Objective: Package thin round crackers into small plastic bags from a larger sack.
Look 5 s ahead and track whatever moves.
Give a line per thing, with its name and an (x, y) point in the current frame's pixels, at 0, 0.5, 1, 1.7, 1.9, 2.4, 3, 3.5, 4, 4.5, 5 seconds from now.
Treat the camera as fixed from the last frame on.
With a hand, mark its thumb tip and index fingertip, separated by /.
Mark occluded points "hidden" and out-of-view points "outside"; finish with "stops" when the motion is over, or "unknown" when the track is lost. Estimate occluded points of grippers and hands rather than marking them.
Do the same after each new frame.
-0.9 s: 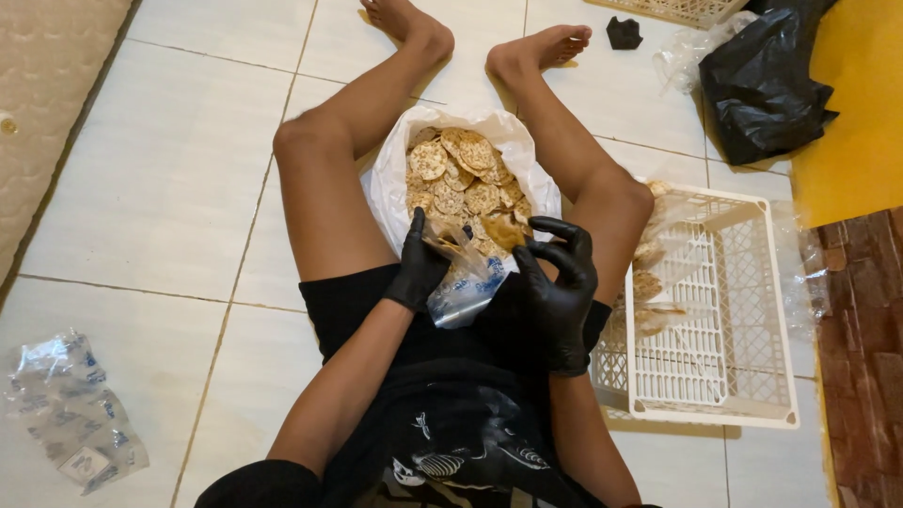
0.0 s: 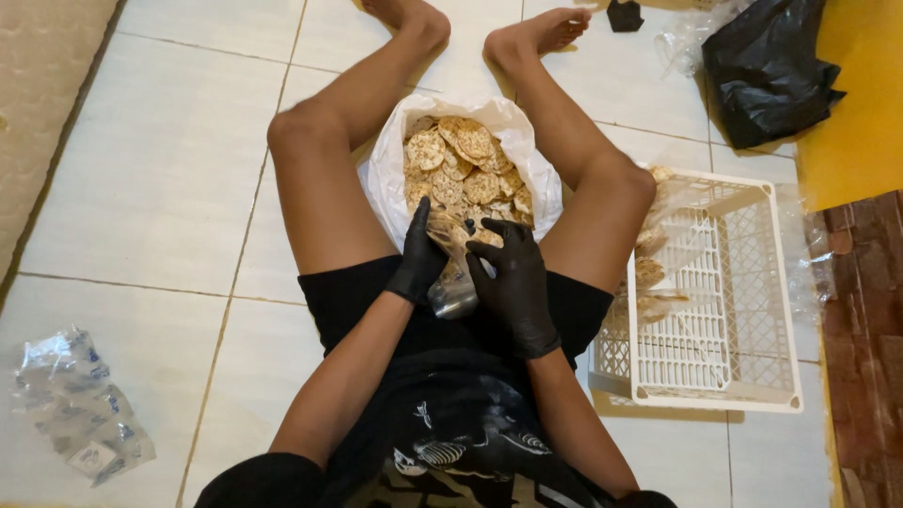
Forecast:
thin round golden cracker: (484, 238) (497, 240) (471, 248) (459, 252) (462, 241) hidden hidden hidden hidden hidden hidden
thin round golden cracker: hidden hidden hidden hidden hidden hidden hidden hidden hidden (509, 204) (462, 258)
left hand: (427, 196)/(447, 208) (420, 187)/(447, 198) (422, 192)/(447, 202) (424, 192)/(457, 194) (441, 201)/(464, 209) (415, 198)/(450, 208) (421, 192)/(451, 204) (437, 192)/(473, 209) (443, 180)/(482, 204) (423, 193)/(461, 200) (413, 198)/(445, 200)
right hand: (472, 254)/(472, 248) (505, 247)/(508, 243) (455, 262)/(457, 263) (443, 262)/(456, 236) (462, 254)/(451, 254) (520, 191)/(504, 178) (485, 205)/(481, 192) (483, 202)/(477, 187) (494, 207)/(480, 193) (521, 246)/(525, 217) (472, 320)/(464, 276)

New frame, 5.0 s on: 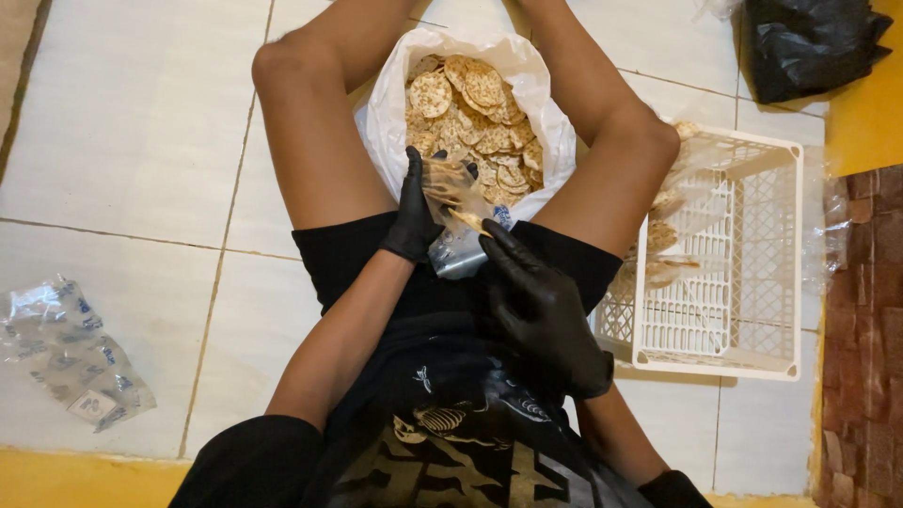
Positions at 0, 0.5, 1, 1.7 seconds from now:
thin round golden cracker: (470, 222) (450, 213) (449, 209) (446, 203)
left hand: (414, 149)/(449, 152) (418, 147)/(454, 151) (418, 148)/(452, 153) (422, 148)/(467, 152)
right hand: (478, 289)/(471, 241) (436, 282)/(439, 234) (448, 263)/(446, 218) (520, 156)/(519, 136)

